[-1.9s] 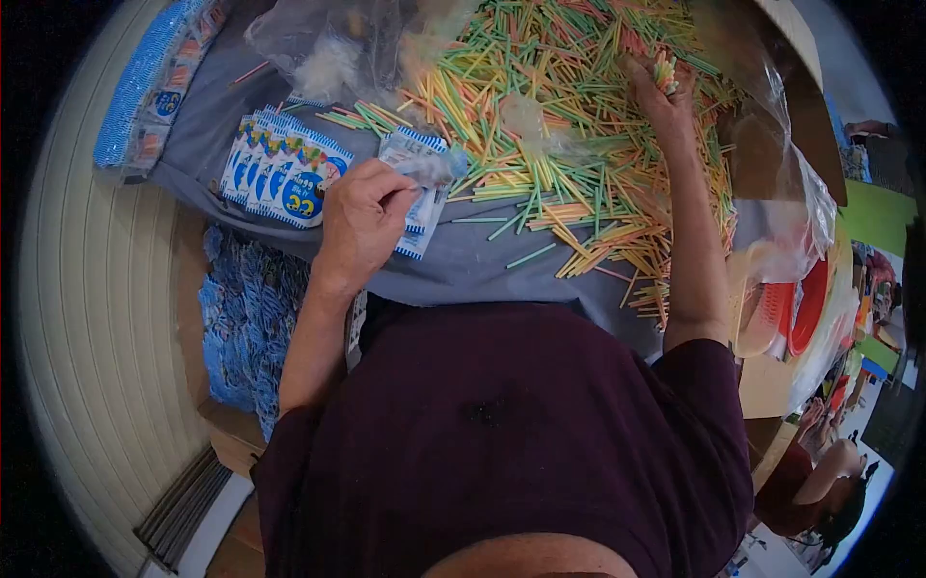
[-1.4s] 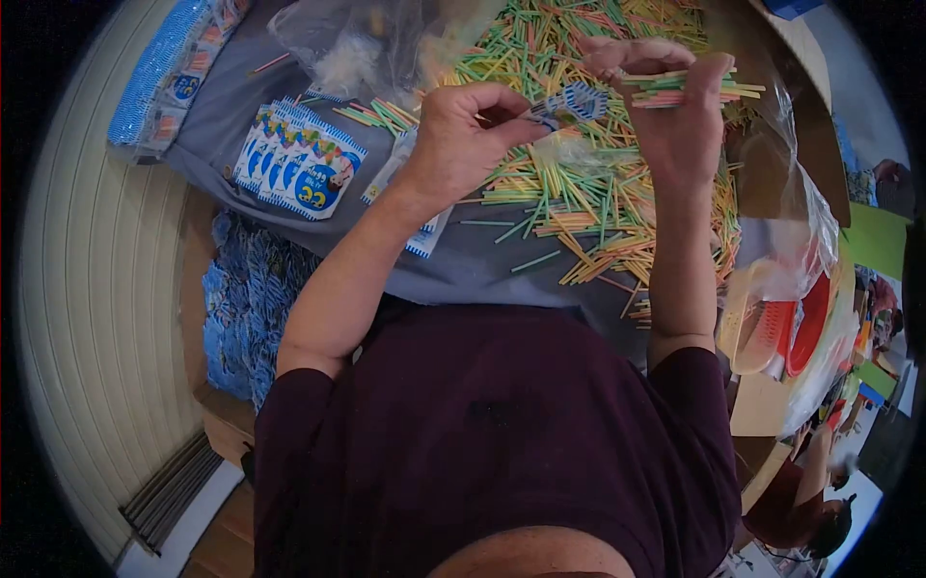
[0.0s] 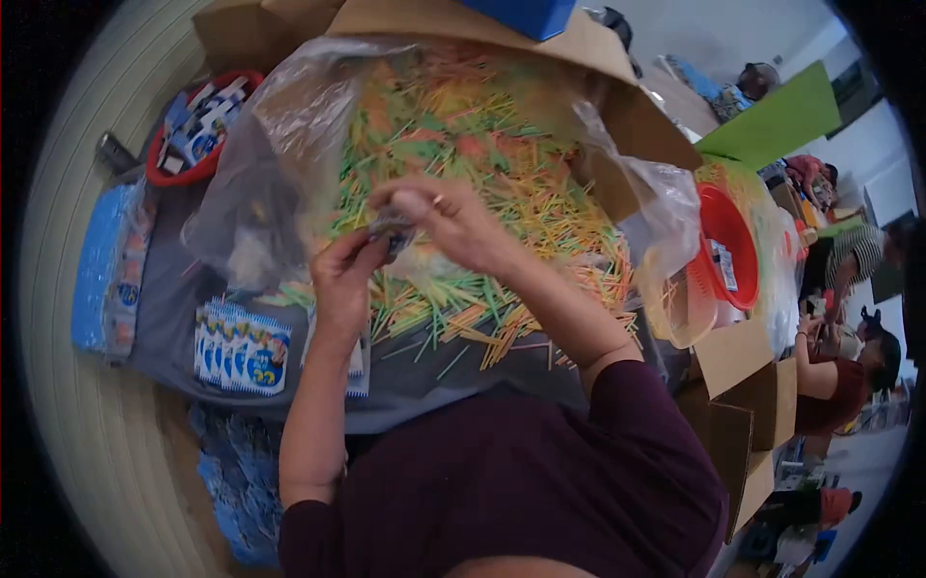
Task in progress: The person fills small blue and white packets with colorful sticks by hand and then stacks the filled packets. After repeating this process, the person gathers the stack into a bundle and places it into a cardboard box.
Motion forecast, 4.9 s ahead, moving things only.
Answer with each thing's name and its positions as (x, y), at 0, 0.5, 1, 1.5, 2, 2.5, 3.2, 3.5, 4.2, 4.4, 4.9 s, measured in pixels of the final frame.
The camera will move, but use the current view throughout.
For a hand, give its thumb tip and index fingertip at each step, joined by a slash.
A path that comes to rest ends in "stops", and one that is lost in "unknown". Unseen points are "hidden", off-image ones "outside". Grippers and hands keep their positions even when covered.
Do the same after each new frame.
blue and white packet: (392, 233) (397, 246) (346, 316) (272, 349) stops
blue and white packet: (319, 335) (319, 335) (319, 335) (319, 335) (339, 322) (338, 321) (339, 323) (338, 329) (340, 329) (349, 330) (349, 321)
bunch of colorful sticks: hidden hidden hidden hidden hidden hidden (488, 137) (507, 162) (518, 183) (517, 189) (507, 214)
left hand: (381, 242)/(384, 227) (382, 267)/(380, 252) (370, 323)/(354, 303) (277, 343)/(261, 332) (358, 349)/(344, 337) (347, 341)/(343, 337) (345, 343)/(341, 336) (352, 353)/(351, 338) (348, 355)/(346, 341) (347, 353)/(345, 343) (350, 345)/(343, 334)
right hand: (397, 200)/(378, 201) (430, 232)/(416, 207) (372, 332)/(349, 312) (476, 188)/(471, 163) (504, 185)/(490, 146) (444, 167)/(404, 153) (473, 144)/(469, 156) (493, 154)/(478, 155) (485, 186)/(492, 197) (487, 185)/(483, 205) (514, 182)/(483, 211)

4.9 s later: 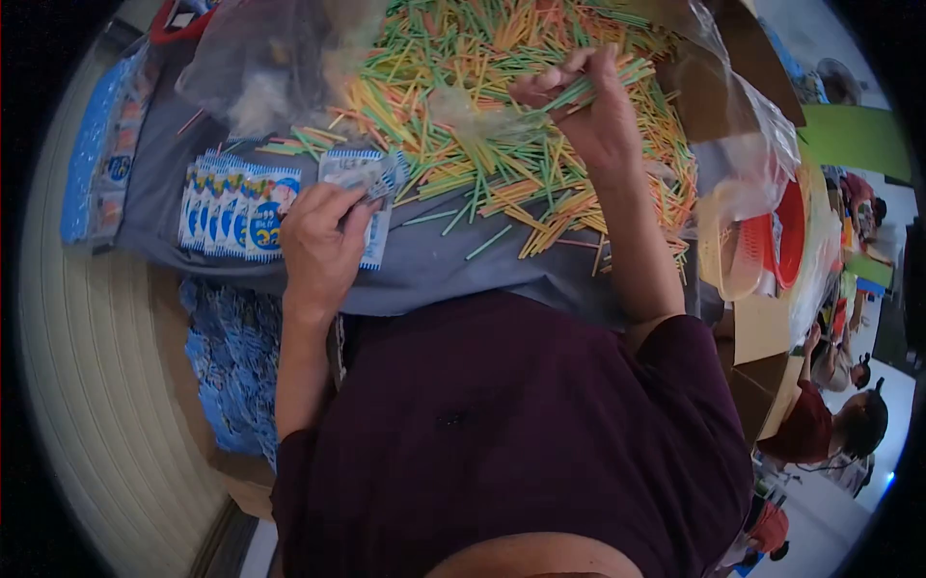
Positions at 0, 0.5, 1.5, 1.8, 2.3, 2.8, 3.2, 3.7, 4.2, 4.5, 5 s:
blue and white packet: (370, 178) (497, 117) (489, 121) (497, 130) (363, 159) (377, 134) (479, 104) (455, 111) (436, 126) (416, 161) (417, 177)
bunch of colorful sticks: (600, 84) (576, 86) (564, 93) (552, 80) (452, 126) (489, 115) hidden hidden hidden hidden hidden
left hand: (368, 205)/(361, 191) (475, 160)/(470, 146) (472, 146)/(474, 132) (472, 152)/(472, 138) (453, 147)/(462, 135) (472, 147)/(477, 125) (483, 111)/(491, 87) (442, 99)/(454, 81) (434, 165)/(431, 131) (409, 173)/(411, 146) (411, 193)/(412, 166)
right hand: (616, 52)/(573, 71) (528, 63)/(476, 97) (511, 86)/(464, 104) (484, 85)/(448, 103) (455, 152)/(473, 143) (475, 131)/(492, 133) (490, 61)/(458, 16) (447, 121)/(423, 51) (459, 134)/(423, 107) (464, 160)/(424, 150) (441, 195)/(412, 181)

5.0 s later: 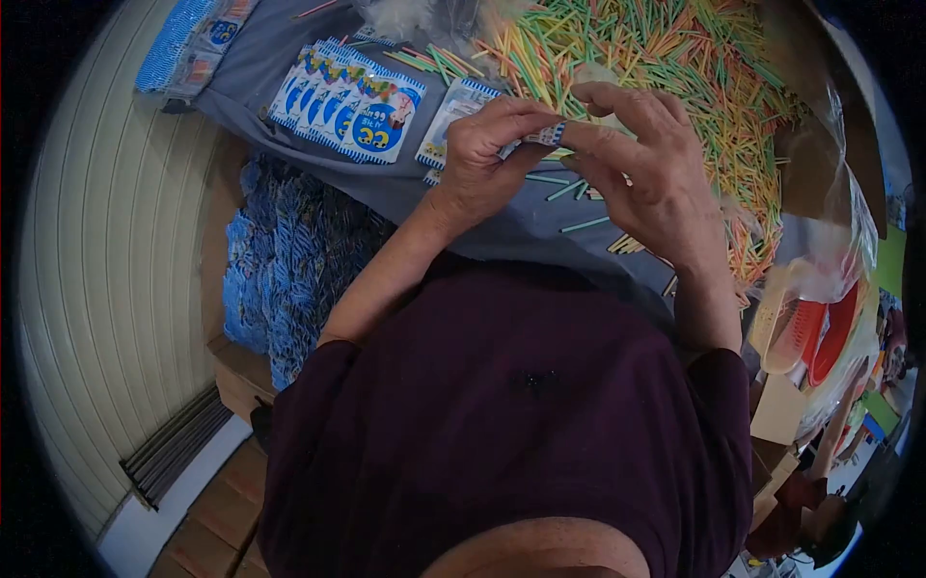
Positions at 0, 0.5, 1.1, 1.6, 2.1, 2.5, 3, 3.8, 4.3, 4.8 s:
blue and white packet: (541, 137) (561, 140) (517, 144) (483, 146) (481, 138) (533, 148) (439, 114) (478, 133) (395, 111) (386, 120)
bunch of colorful sticks: hidden hidden hidden hidden hidden (662, 8) (686, 37) (713, 55) (731, 60) (747, 78)
left hand: (541, 147)/(557, 121) (538, 152)/(559, 125) (497, 148)/(515, 119) (496, 153)/(501, 131) (489, 146)/(489, 113) (535, 156)/(555, 137) (455, 130)/(456, 112) (462, 140)/(471, 109) (402, 142)/(385, 137) (384, 131)/(376, 120)
right hand: (585, 157)/(568, 132) (599, 153)/(593, 137) (705, 58)/(663, 23) (662, 43)/(658, 30) (640, 31)/(657, 44) (664, 42)/(664, 39) (698, 42)/(670, 12) (706, 56)/(704, 32) (715, 43)/(722, 56) (716, 55)/(697, 55)

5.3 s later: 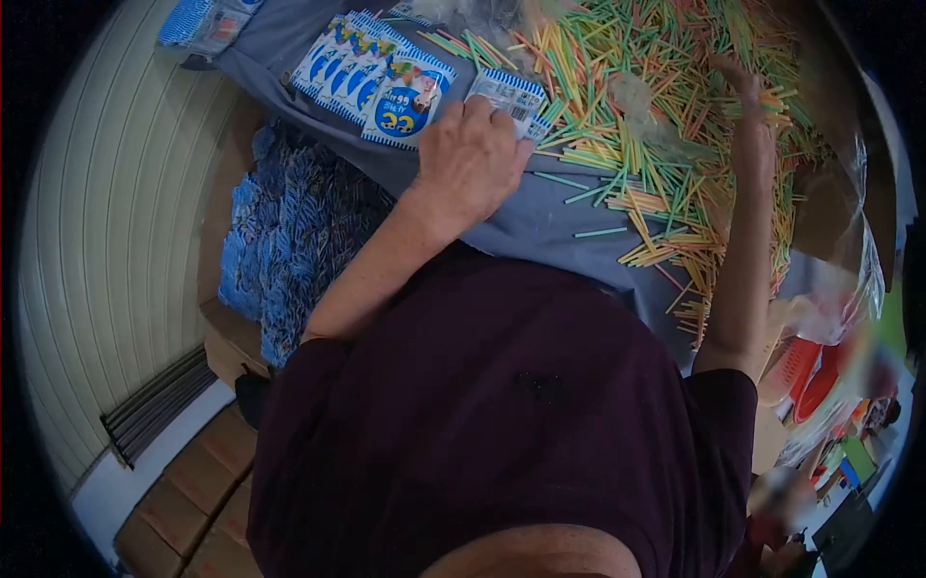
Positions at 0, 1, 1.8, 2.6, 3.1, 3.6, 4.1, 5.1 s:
blue and white packet: (502, 108) (496, 124) (664, 106) (671, 108) (694, 83) (695, 90) (679, 92) (395, 83)
bunch of colorful sticks: (762, 104) (723, 117) (755, 123) (741, 81) (780, 90) hidden hidden hidden
left hand: (513, 139)/(500, 129) (499, 156)/(504, 149) (643, 121)/(640, 108) (636, 116)/(640, 106) (665, 87)/(669, 74) (684, 100)/(689, 83) (674, 106)/(682, 97) (387, 97)/(388, 68)
right hand: (749, 83)/(724, 58) (692, 107)/(725, 76) (773, 100)/(687, 46) (712, 35)/(643, 49) (765, 50)/outside (774, 56)/(746, 2) (704, 86)/(690, 66) (713, 128)/(714, 106)

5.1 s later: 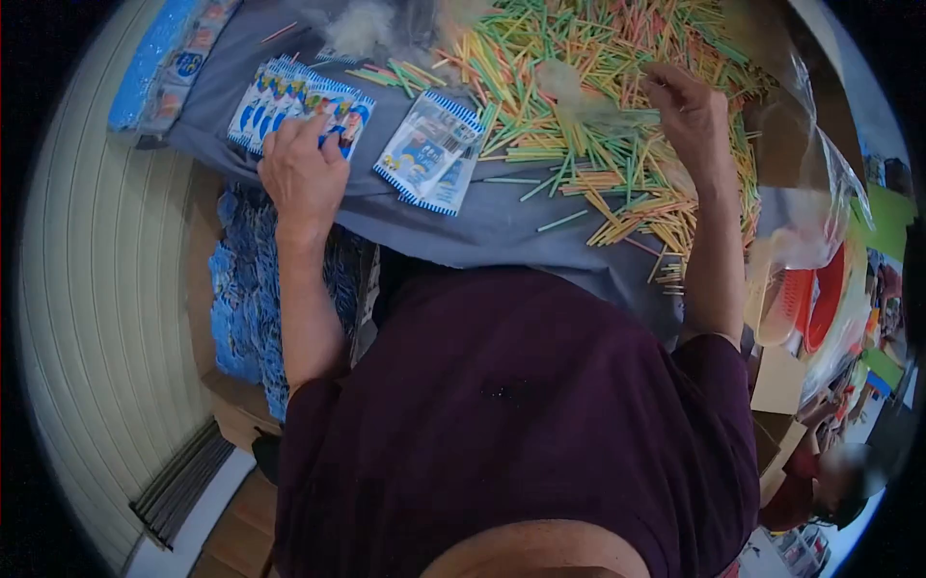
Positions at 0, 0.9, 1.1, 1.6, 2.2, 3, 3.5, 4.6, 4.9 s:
blue and white packet: (428, 146) (447, 131) (438, 125) (447, 127) (448, 134) (472, 109) (504, 103) (554, 44) (568, 26)
bunch of colorful sticks: hidden hidden (674, 54) (727, 52) (697, 45) (723, 52) (657, 42) (626, 25) (624, 12)
left hand: (330, 140)/(324, 113) (444, 162)/(451, 153) (430, 151)/(441, 132) (425, 149)/(426, 130) (432, 149)/(431, 138) (449, 135)/(441, 126) (486, 129)/(475, 122) (547, 68)/(533, 57) (562, 48)/(564, 30)
right hand: (646, 90)/(642, 69) (644, 93)/(627, 61) (665, 72)/(666, 49) (701, 30)/(687, 32) (684, 46)/(676, 40) (720, 43)/(704, 42) (654, 22)/(644, 11) outside outside

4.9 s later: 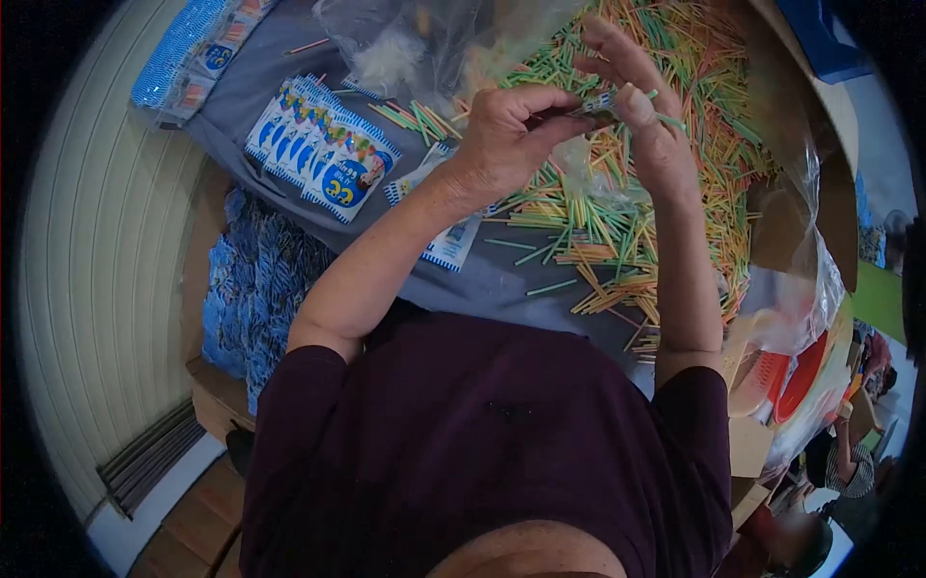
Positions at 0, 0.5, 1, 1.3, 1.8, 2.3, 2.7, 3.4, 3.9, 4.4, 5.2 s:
blue and white packet: (590, 108) (600, 129) (552, 139) (549, 170) (536, 179) (482, 189) (366, 170) stops
blue and white packet: (420, 173) (420, 173) (420, 173) (420, 173) (420, 173) (420, 173) (420, 173) (463, 184) (458, 185) (463, 189) (543, 157)
bunch of colorful sticks: hidden hidden hidden hidden hidden hidden hidden (664, 110) (699, 108) (682, 133) (674, 137)
left hand: (580, 129)/(586, 110) (579, 139)/(588, 124) (547, 136)/(555, 116) (551, 152)/(559, 140) (546, 202)/(551, 176) (493, 210)/(496, 192) (366, 180)/(364, 139) (444, 214)/(449, 210) (431, 220)/(445, 205) (435, 219)/(439, 211) (514, 178)/(507, 168)
right hand: (620, 82)/(568, 50) (654, 70)/(581, 45) (571, 155)/(560, 99) (584, 171)/(580, 133) (569, 178)/(569, 160) (583, 208)/(581, 166) (647, 94)/(638, 61) (663, 126)/(666, 109) (664, 88)/(660, 91) (650, 108)/(630, 109) (707, 113)/(644, 118)

